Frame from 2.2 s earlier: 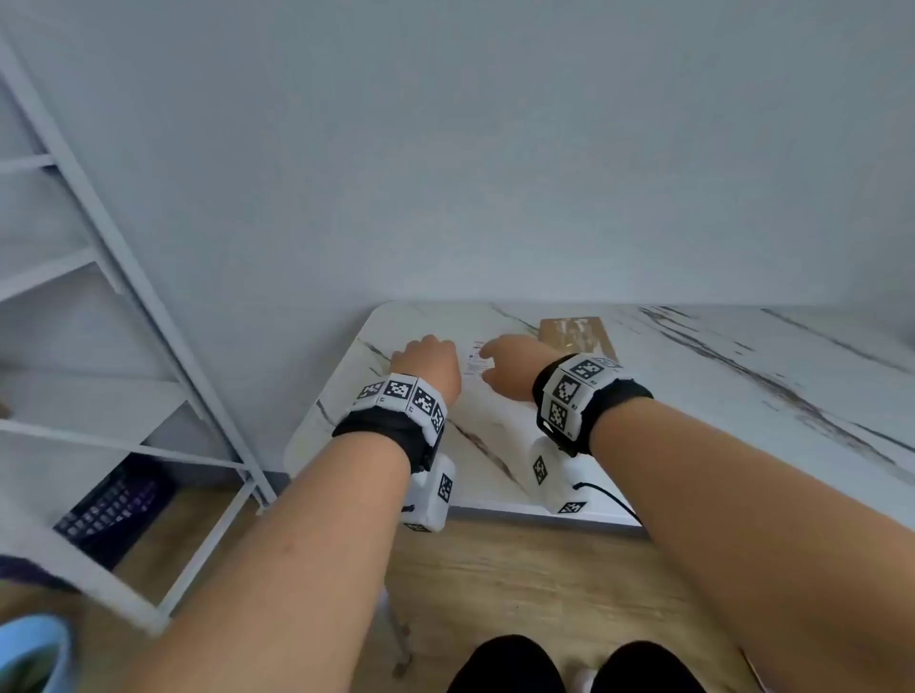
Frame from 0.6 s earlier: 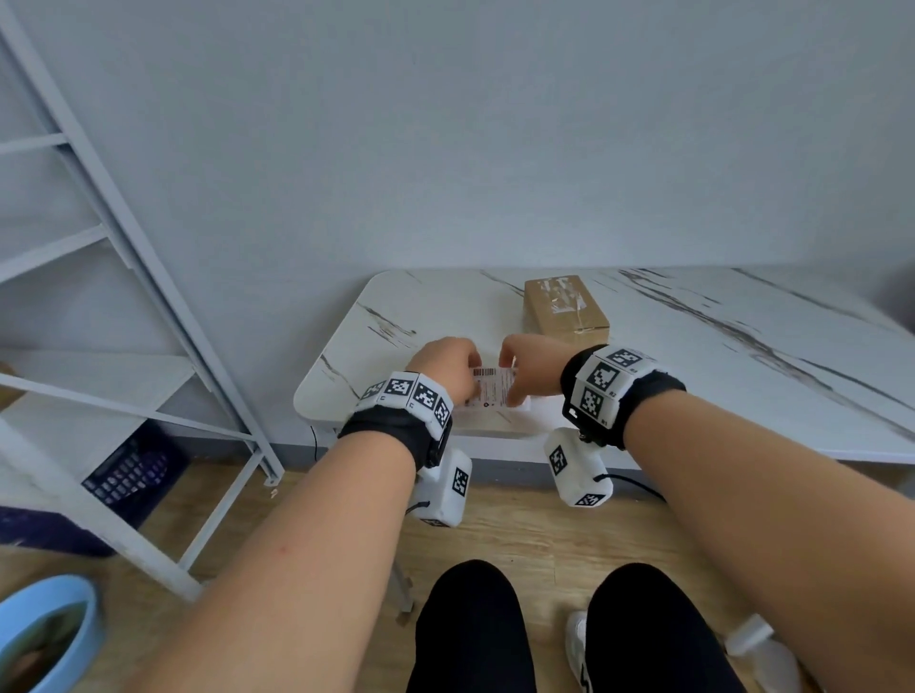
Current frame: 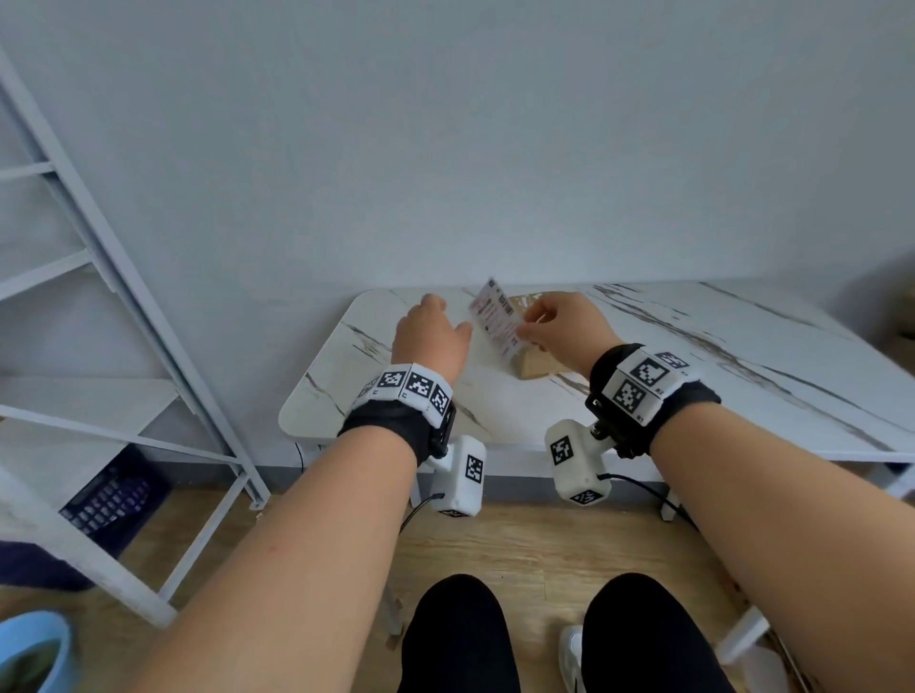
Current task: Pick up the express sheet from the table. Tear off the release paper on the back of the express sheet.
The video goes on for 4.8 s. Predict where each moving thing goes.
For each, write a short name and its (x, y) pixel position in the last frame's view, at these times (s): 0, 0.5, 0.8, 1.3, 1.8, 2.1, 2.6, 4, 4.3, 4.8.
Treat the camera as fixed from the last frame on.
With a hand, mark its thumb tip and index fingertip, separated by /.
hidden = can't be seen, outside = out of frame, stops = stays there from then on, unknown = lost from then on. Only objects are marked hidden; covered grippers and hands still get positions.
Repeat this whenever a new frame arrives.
white printed express sheet: (496, 317) (502, 293) (499, 285) (495, 287) (506, 280) (521, 306) (528, 302) (539, 297) stops
left hand: (468, 319)/(444, 305) (487, 306)/(485, 323) (476, 302)/(476, 310) (474, 301)/(467, 308) (511, 302)/(519, 307) (511, 301)/(517, 310) (502, 314)/(510, 327) (508, 308)/(517, 323) (504, 314)/(512, 326) (505, 319)/(509, 332)

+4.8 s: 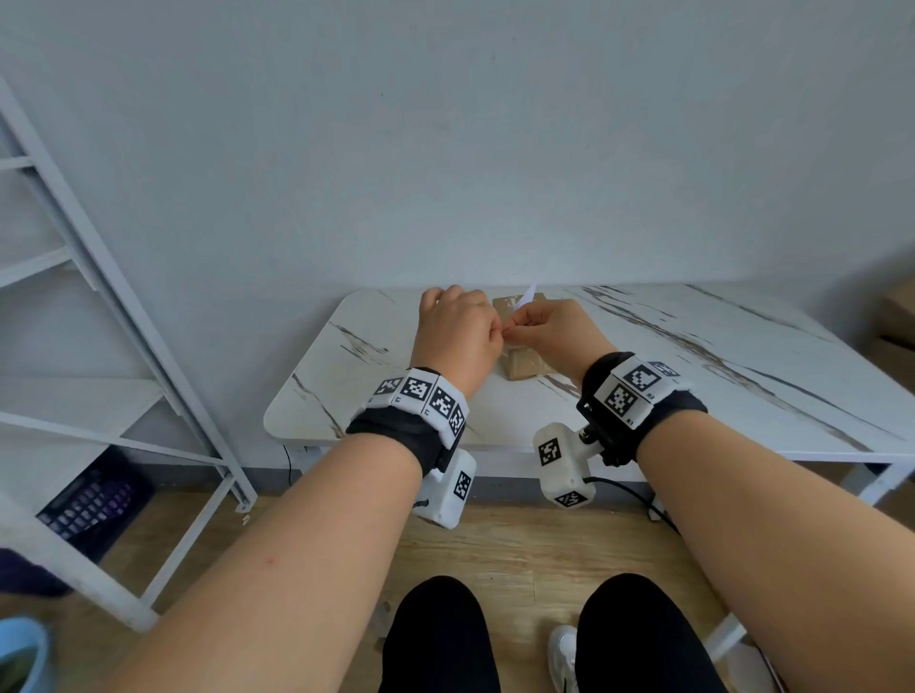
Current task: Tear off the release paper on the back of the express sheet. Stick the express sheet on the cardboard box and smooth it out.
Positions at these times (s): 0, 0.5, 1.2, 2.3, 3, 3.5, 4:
white printed express sheet: (525, 299) (518, 299) (527, 294) (521, 288) (502, 273) (525, 291) (543, 313)
white release paper: hidden hidden hidden (575, 302) (622, 331) (616, 358) (602, 364)
left hand: (493, 320)/(497, 333) (486, 322)/(491, 335) (490, 319)/(504, 326) (479, 268)/(482, 271) (482, 280)/(482, 282) (494, 291)/(498, 297) (522, 293)/(524, 297)
right hand: (504, 334)/(503, 341) (502, 335)/(500, 343) (501, 331)/(500, 334) (610, 306)/(611, 315) (654, 348)/(645, 359) (614, 351)/(631, 367) (559, 290)/(557, 317)

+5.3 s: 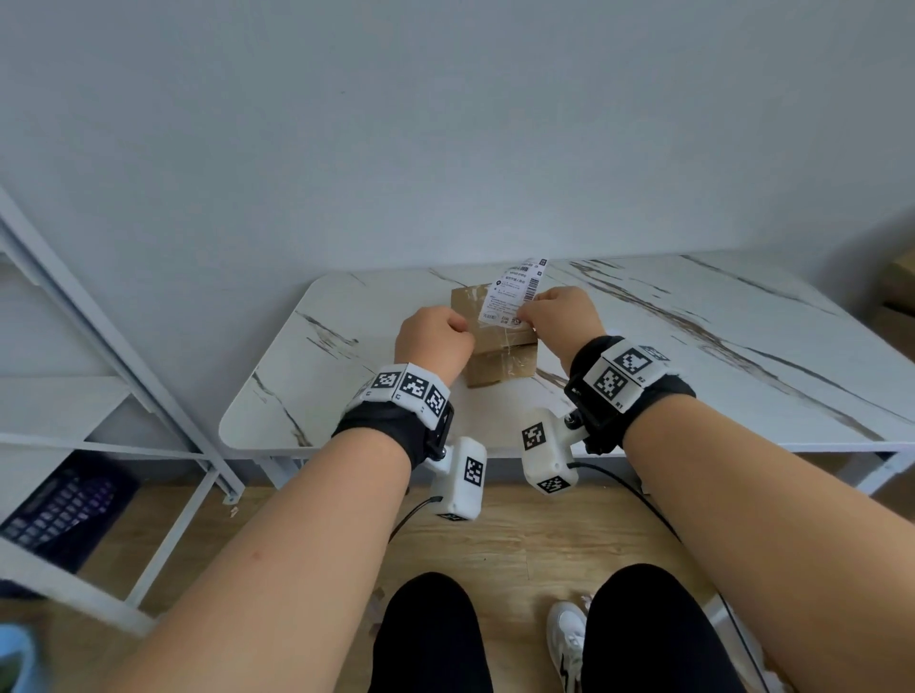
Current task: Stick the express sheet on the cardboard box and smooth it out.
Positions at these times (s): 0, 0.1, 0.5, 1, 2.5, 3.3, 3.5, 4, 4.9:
white printed express sheet: (510, 294) (503, 301) (491, 283) (476, 287) (474, 299) (473, 312) stops
left hand: (460, 336)/(471, 324) (442, 341)/(461, 331) (472, 304)/(469, 308) (458, 312)/(458, 324) (465, 318)/(439, 311) (460, 318)/(467, 319) (462, 325)/(464, 319) (457, 328)/(460, 318) (460, 314)/(454, 301)
right hand: (527, 316)/(529, 321) (517, 321)/(516, 325) (503, 312)/(504, 312) (495, 319)/(506, 268) (492, 324)/(503, 298) (500, 320)/(479, 314) (494, 317)/(473, 309) (489, 305)/(474, 295) (486, 309)/(474, 293)

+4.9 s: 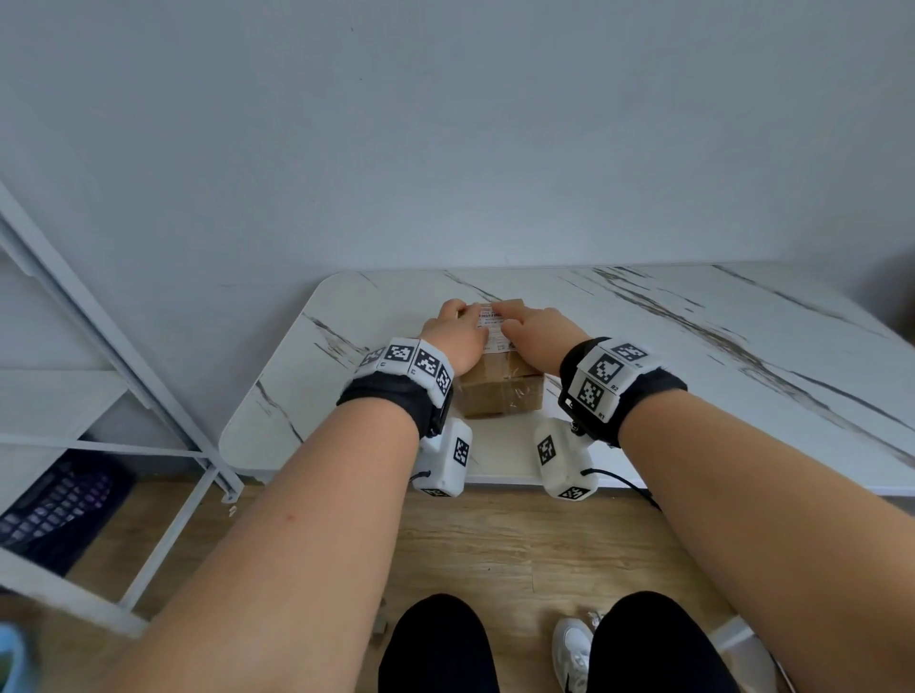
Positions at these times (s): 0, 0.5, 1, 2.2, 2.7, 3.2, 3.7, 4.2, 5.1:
white printed express sheet: (493, 329) (500, 327) (495, 327) (498, 328) (498, 328) (498, 330) (502, 329) (505, 337) (548, 303)
small brown cardboard box: (500, 361) (500, 361) (500, 361) (500, 361) (500, 361) (500, 361) (500, 361) (507, 369) (546, 330)
left hand: (482, 326)/(474, 310) (481, 326)/(475, 306) (482, 326)/(475, 305) (479, 333)/(465, 318) (476, 334)/(476, 313) (477, 335)/(478, 320) (476, 332)/(480, 311) (478, 346)/(474, 331) (516, 331)/(516, 316)
right hand: (511, 322)/(496, 302) (517, 326)/(517, 337) (516, 326)/(508, 304) (528, 336)/(514, 333) (522, 315)/(510, 298) (526, 324)/(512, 318) (526, 325)/(511, 317) (544, 336)/(531, 316) (583, 332)/(568, 331)

